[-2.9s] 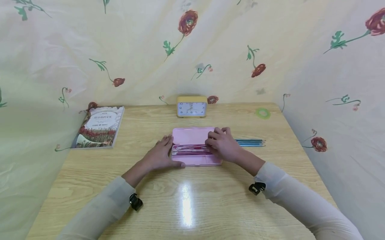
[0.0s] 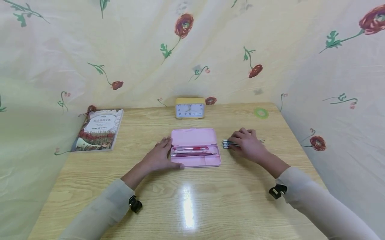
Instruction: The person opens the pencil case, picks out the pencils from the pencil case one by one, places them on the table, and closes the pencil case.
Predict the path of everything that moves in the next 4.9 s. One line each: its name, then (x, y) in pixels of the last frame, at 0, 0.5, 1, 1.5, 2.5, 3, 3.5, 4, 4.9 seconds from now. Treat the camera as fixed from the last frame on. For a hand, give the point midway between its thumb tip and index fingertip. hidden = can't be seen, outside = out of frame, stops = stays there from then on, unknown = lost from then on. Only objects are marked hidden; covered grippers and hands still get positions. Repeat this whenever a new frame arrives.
dark red striped pencil: (193, 154) (193, 154) (193, 153) (193, 153) (193, 152) (203, 146) (238, 147) (243, 148) (244, 149)
right hand: (235, 145) (213, 154) (212, 156) (211, 156) (212, 153) (233, 146) (258, 148) (263, 149) (262, 150)

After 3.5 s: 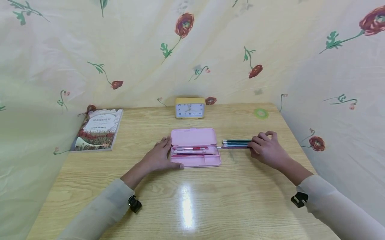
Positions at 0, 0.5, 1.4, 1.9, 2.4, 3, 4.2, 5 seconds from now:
right hand: (257, 148) (263, 149) (262, 150) (239, 147) (215, 155) (214, 155) (198, 149) (203, 148)

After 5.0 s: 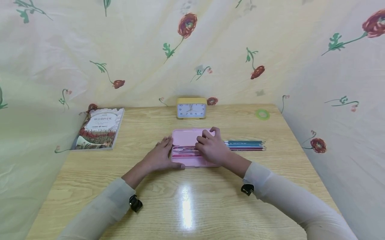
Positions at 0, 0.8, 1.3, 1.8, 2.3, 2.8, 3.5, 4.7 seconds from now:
dark red striped pencil: (196, 150) (221, 146) (244, 151) stops
right hand: (205, 148) (235, 146) (250, 150) (250, 151) (250, 151) (225, 143) (208, 130) (193, 155)

